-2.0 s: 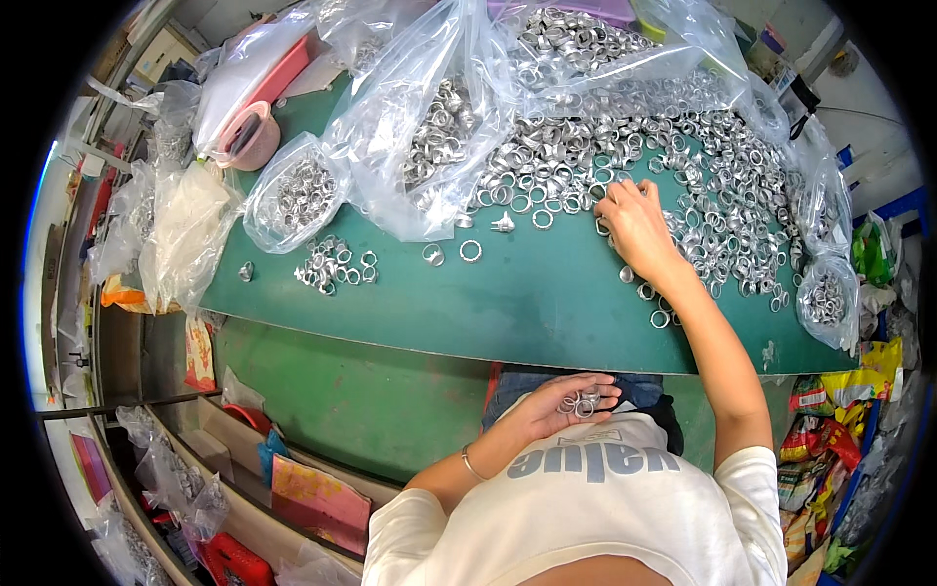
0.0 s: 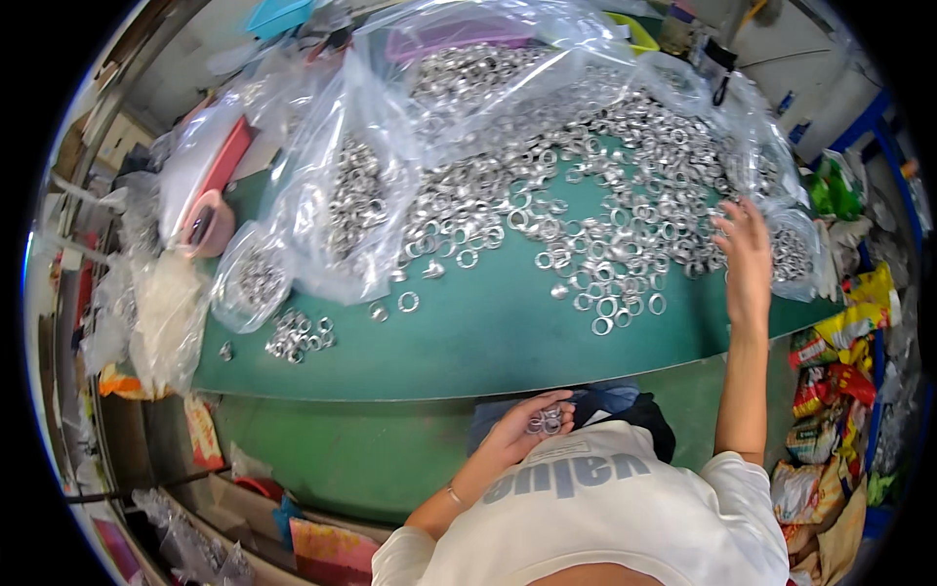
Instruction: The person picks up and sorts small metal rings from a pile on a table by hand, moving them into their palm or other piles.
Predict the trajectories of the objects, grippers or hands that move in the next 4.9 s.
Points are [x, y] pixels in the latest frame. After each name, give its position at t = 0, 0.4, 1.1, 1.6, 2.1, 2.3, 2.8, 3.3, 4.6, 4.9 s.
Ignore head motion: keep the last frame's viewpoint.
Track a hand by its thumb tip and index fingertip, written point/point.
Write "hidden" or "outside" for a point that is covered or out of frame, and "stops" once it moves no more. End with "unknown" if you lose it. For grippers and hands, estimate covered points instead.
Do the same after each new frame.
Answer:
bunch of silver rings: [546, 420] [549, 422] [552, 411] [531, 396] [521, 394] [513, 396] [533, 382] [541, 373] [552, 354] [556, 351]
silver ring: hidden [537, 229] [550, 230] [615, 232] hidden hidden hidden hidden hidden hidden
left hand: [550, 398]/[566, 395] [551, 392]/[571, 400] [554, 383]/[579, 378] [531, 365]/[558, 357] [519, 361]/[540, 348] [516, 363]/[535, 352] [528, 346]/[554, 342] [547, 339]/[561, 339] [575, 348]/[571, 324] [579, 346]/[584, 330]
right hand: [730, 224]/[740, 198] [538, 232]/[533, 219] [560, 231]/[555, 224] [611, 211]/[595, 218] [415, 167]/[402, 185] [489, 190]/[464, 190] [625, 322]/[624, 274] [617, 295]/[613, 285] [586, 342]/[578, 320] [676, 282]/[678, 263]

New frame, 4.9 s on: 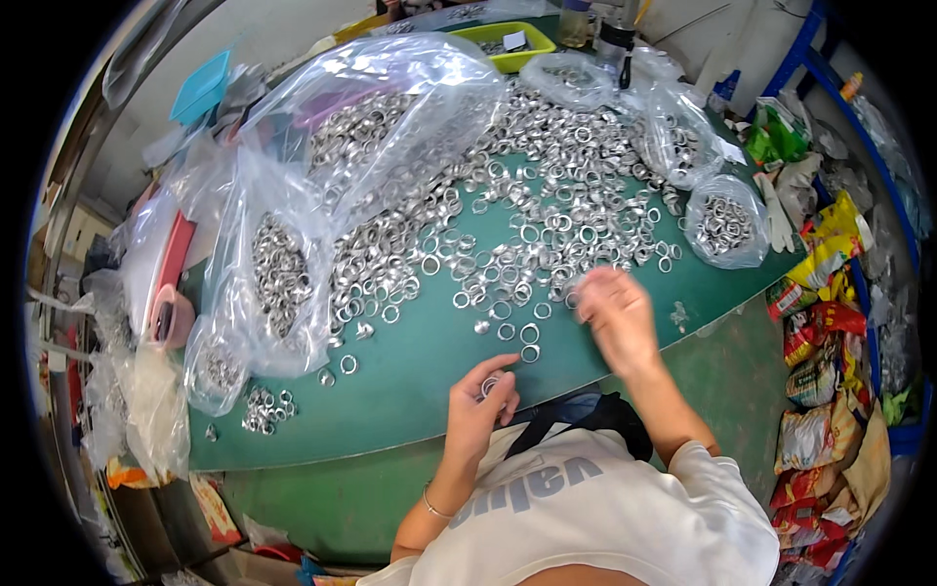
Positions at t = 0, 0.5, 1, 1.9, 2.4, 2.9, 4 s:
bunch of silver rings: [490, 385] [484, 388] [465, 395] [461, 407] [486, 404] stops
silver ring: hidden hidden hidden hidden [570, 247] [582, 228] [463, 321]
left hand: [511, 376]/[515, 358] [469, 358]/[490, 348] [448, 363]/[461, 358] [449, 371]/[463, 369] [480, 375]/[492, 356] stops
right hand: [597, 292]/[596, 272] [608, 297]/[604, 269] [562, 295]/[560, 274] [518, 337]/[509, 321] [570, 247]/[574, 239] [581, 228]/[576, 227] [459, 330]/[447, 322]

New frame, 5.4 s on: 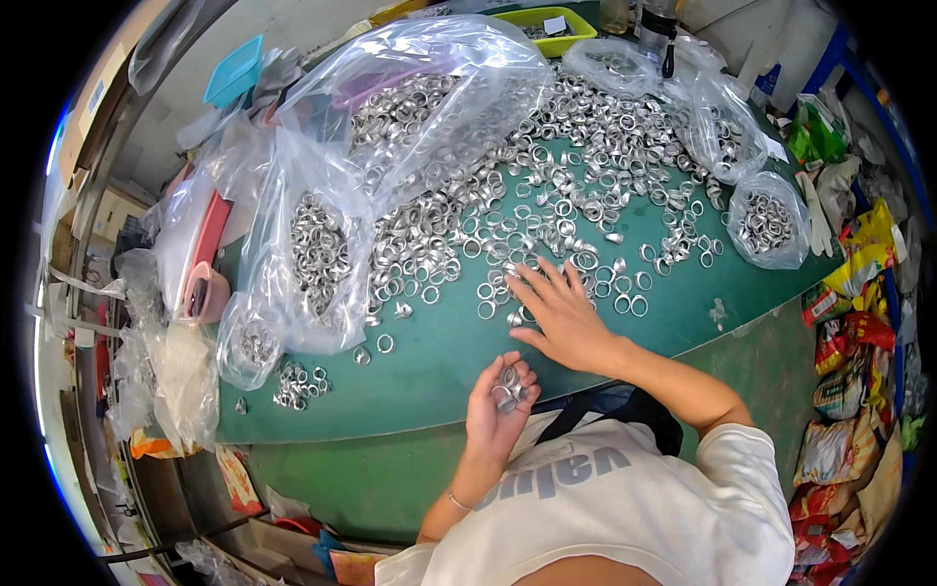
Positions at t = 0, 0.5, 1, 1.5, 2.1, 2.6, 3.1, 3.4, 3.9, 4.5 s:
bunch of silver rings: [508, 388] [508, 392] [522, 383] [520, 387] [522, 377] [543, 373] [561, 338] [579, 326] [661, 289] [681, 293]
left hand: [495, 358]/[513, 355] [504, 359]/[520, 359] [511, 354]/[526, 333] [506, 367]/[527, 338] [489, 348]/[526, 321] [507, 335]/[536, 312] [544, 338]/[559, 308] [540, 332]/[561, 303] [538, 336]/[555, 302] [546, 349]/[573, 329]
right hand: [520, 329]/[514, 279] [532, 283]/[546, 237] [613, 220]/[623, 214] [585, 284]/[586, 286] [601, 282]/[597, 263] [518, 378]/[514, 358] [559, 306]/[553, 322] [553, 312]/[551, 307] [675, 265]/[650, 253] [698, 271]/[673, 257]

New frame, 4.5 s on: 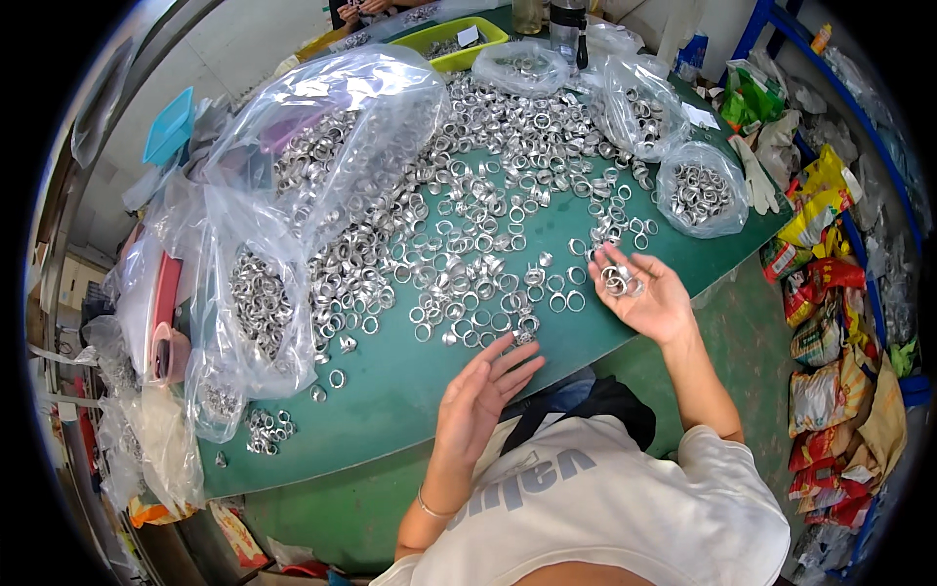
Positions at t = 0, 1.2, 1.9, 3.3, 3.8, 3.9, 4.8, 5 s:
bunch of silver rings: [619, 280] [464, 339] hidden hidden hidden hidden hidden hidden
left hand: [483, 360]/[510, 335] [429, 317]/[446, 300] [470, 303]/[471, 264] [464, 361]/[449, 337] [471, 367]/[455, 343] [474, 373]/[459, 350] [519, 370]/[508, 341] [499, 371]/[489, 344]
right hand: [633, 254]/[605, 245] [498, 349]/[481, 338] [519, 370]/[494, 344] [518, 314]/[509, 304] [498, 314]/[482, 299] [507, 329]/[493, 314] [464, 301]/[461, 290] [506, 311]/[498, 297]

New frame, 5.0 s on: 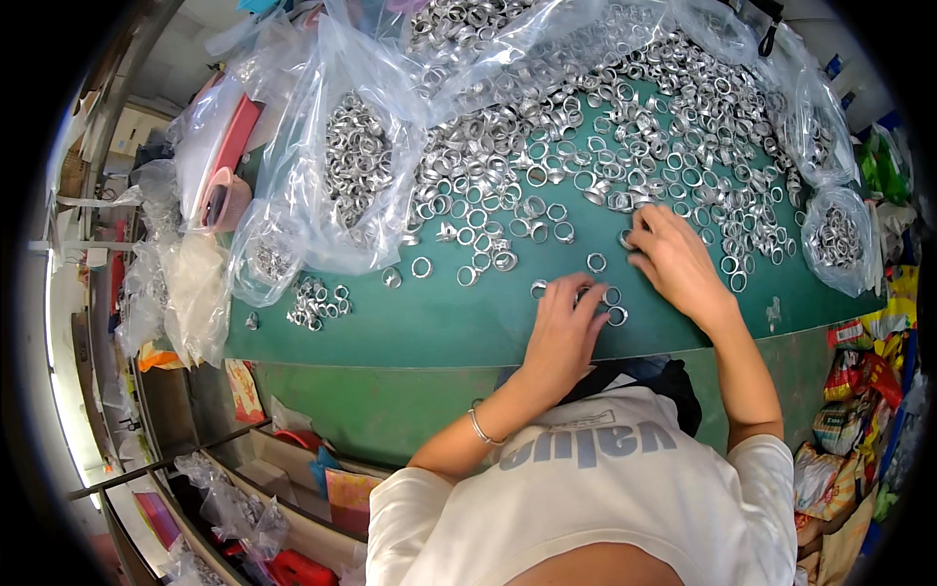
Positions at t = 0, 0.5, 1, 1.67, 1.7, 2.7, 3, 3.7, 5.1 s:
bunch of silver rings: hidden [604, 306] [584, 308] [574, 383] [570, 387] [545, 342] [548, 336] [539, 310] [539, 344]
silver ring: [539, 289] [539, 289] [539, 289] [554, 291] [561, 292] [557, 301] hidden hidden hidden
silver ring: [466, 275] [466, 275] [466, 275] [466, 275] [466, 275] [466, 275] [466, 275] [466, 275] [489, 263]
left hand: [602, 320]/[605, 288] [579, 341]/[587, 316] [577, 346]/[610, 350] [581, 351]/[596, 355] [581, 354]/[596, 358] [529, 308]/[557, 283] [528, 304]/[552, 290] [523, 282]/[544, 264] [516, 308]/[550, 290]
right hand: [633, 261]/[631, 244] [641, 309]/[634, 267] [592, 366]/[575, 320] [572, 308]/[562, 291] [582, 303]/[574, 285] [570, 300]/[575, 287] [552, 246]/[554, 224] [550, 280]/[533, 260] [512, 275]/[509, 264]

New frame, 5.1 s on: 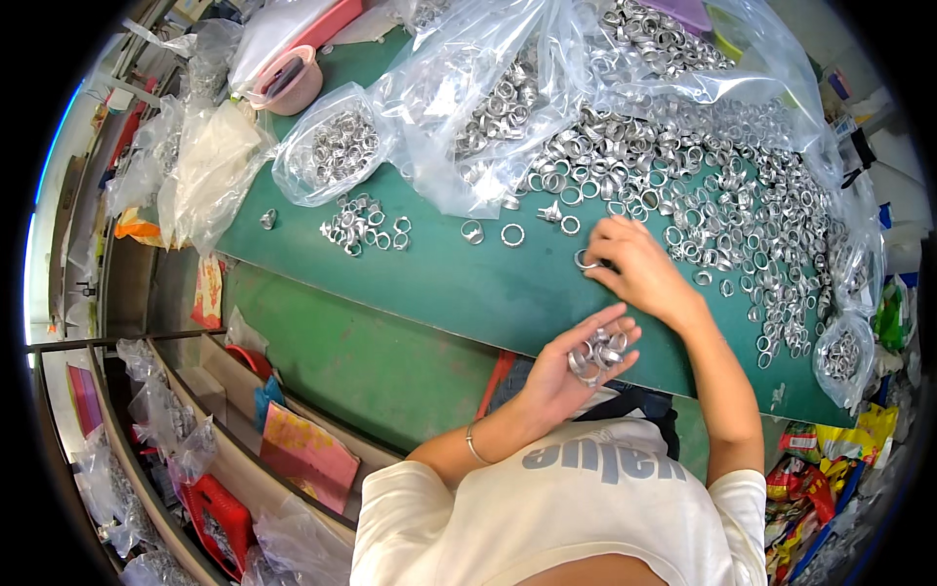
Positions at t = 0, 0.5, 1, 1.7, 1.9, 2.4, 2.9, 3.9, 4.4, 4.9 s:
bunch of silver rings: [597, 353] [610, 335] [605, 342] [600, 341] [603, 344] [596, 318] [611, 339] [597, 344] [601, 345] [591, 343]
small bunch of silver rings: hidden hidden hidden [717, 240] [753, 288] [776, 288] [700, 245] [793, 348] [773, 315] [687, 290]
left hand: [590, 312]/[622, 306] [602, 294]/[626, 297] [613, 305]/[627, 291] [608, 308]/[622, 291] [614, 311]/[629, 295] [609, 289]/[625, 279] [629, 311]/[633, 289] [620, 314]/[624, 293] [623, 315]/[627, 294] [607, 310]/[615, 294]
right hand: [590, 278]/[591, 266] [621, 238]/[622, 195] [708, 261]/[714, 253] [730, 240]/[717, 235] [763, 275]/[755, 269] [779, 290]/[782, 274] [693, 267]/[697, 249] [791, 330]/[795, 330] [783, 315]/[778, 293] [706, 291]/[682, 266]

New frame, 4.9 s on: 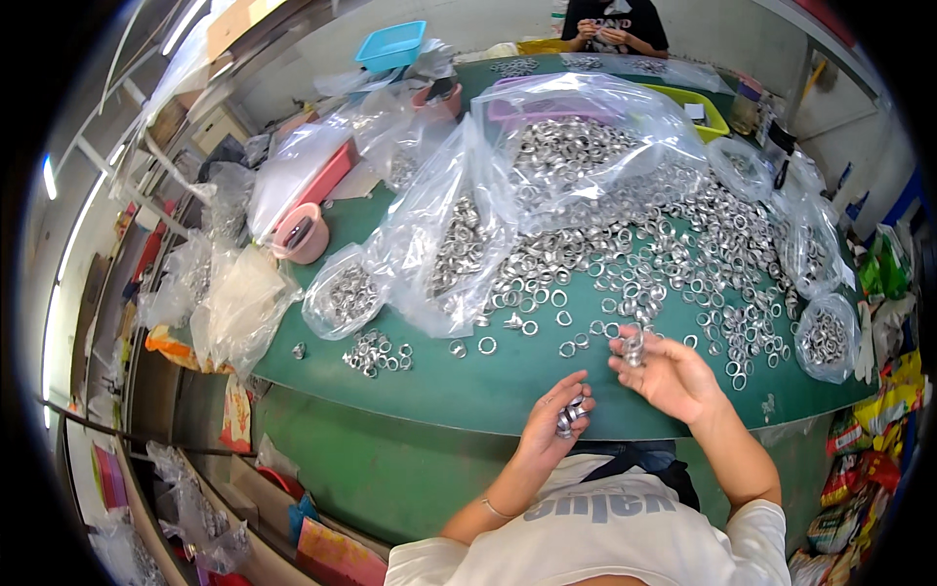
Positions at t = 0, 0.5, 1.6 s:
right hand: [647, 344]/[625, 331] [521, 253]/[513, 221] [724, 209]/[751, 202]

